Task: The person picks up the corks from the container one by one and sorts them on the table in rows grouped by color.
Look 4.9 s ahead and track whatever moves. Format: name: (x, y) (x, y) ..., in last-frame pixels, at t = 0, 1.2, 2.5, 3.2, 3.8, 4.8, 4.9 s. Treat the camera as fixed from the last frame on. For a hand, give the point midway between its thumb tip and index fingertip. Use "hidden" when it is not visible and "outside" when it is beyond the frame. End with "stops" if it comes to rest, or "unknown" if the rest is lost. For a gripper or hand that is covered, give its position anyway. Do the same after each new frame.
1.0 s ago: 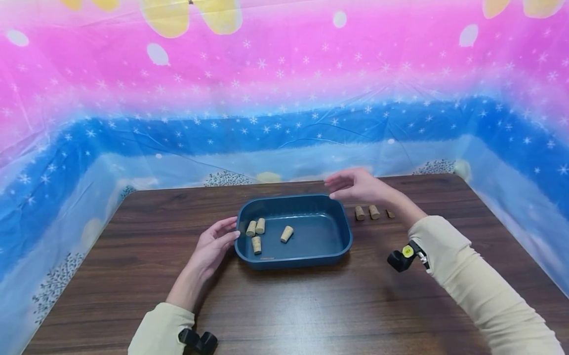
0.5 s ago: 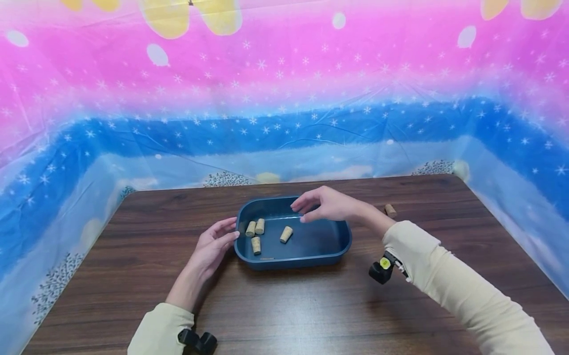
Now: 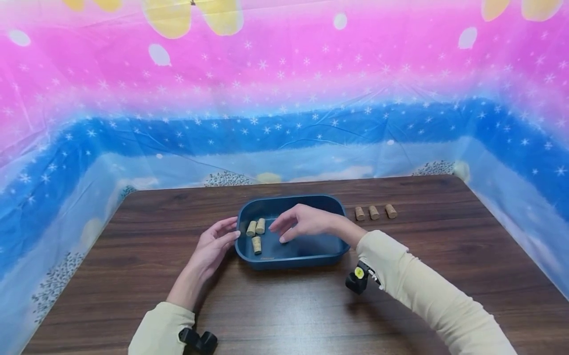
darker brown cork: hidden hidden (284, 229) (319, 203) (354, 194) (400, 197) (402, 200)
right hand: (271, 233) (262, 254) (279, 224) (313, 199) (346, 192) (390, 194) (392, 196)

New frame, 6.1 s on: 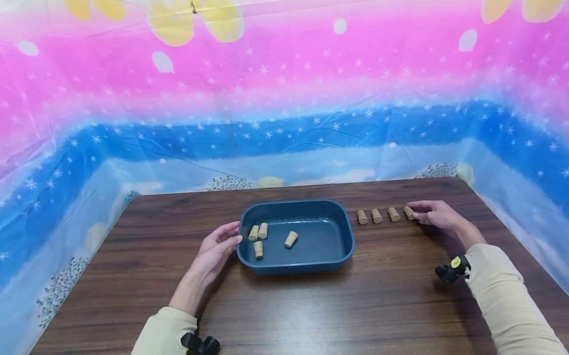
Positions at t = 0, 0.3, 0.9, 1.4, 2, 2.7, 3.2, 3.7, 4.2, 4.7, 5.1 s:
right hand: (399, 208) (399, 208) (398, 208) (398, 208) (398, 208) (401, 203) (395, 190) (365, 183) (328, 195) (298, 214) (289, 228)

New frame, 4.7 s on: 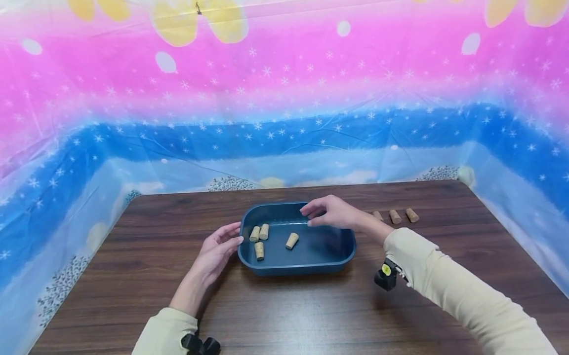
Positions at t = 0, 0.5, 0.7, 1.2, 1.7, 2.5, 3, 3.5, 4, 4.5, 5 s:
light tan cork: (292, 241) (292, 241) (292, 241) (293, 243) (294, 246) (298, 223) (317, 209) (334, 205) (346, 207) (361, 215) (368, 231)
right hand: (299, 216) (290, 229) (286, 234) (286, 238) (284, 242) (290, 219) (308, 205) (325, 201) (336, 204) (351, 211) (358, 225)

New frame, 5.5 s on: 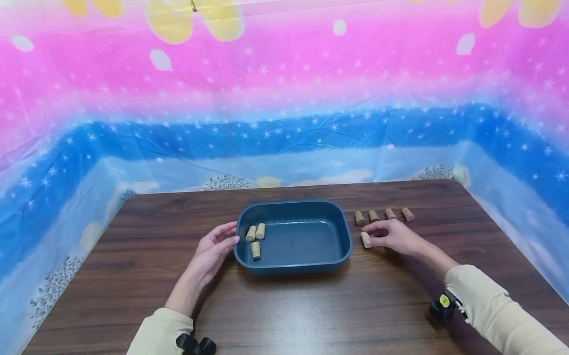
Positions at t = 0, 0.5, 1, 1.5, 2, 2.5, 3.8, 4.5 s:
right hand: (355, 232) (355, 235) (354, 236) (355, 236) (357, 236) (364, 215) (271, 223) (250, 242)

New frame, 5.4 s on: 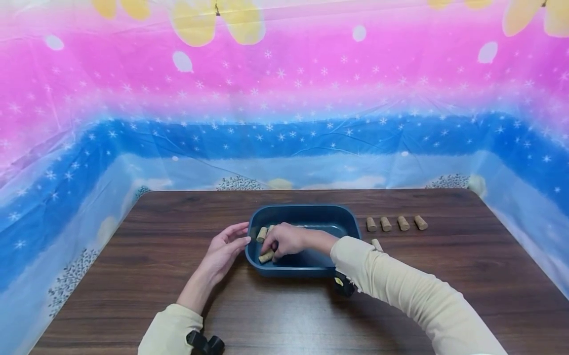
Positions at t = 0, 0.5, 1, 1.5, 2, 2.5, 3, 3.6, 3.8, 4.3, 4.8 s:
light tan cork: (266, 256) (269, 252) (283, 242) (302, 228) (318, 226) (341, 225) (366, 225) (388, 236) (392, 241) (396, 246) (395, 245)
right hand: (261, 254) (264, 248) (275, 240) (291, 226) (309, 225) (331, 222) (356, 221) (376, 232) (380, 236) (382, 242) (382, 241)

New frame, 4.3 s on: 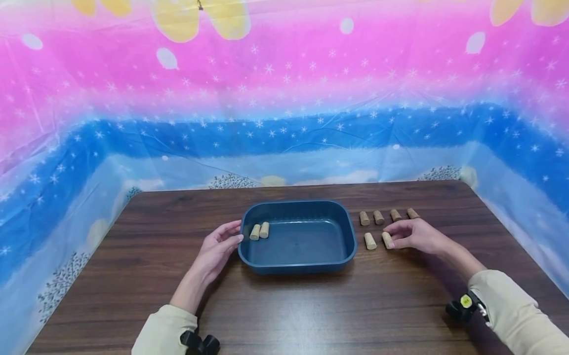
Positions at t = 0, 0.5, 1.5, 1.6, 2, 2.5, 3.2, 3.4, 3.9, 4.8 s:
right hand: (375, 236) (375, 235) (375, 235) (376, 235) (379, 235) (381, 218) (333, 198) (317, 193) (280, 199) (261, 218)

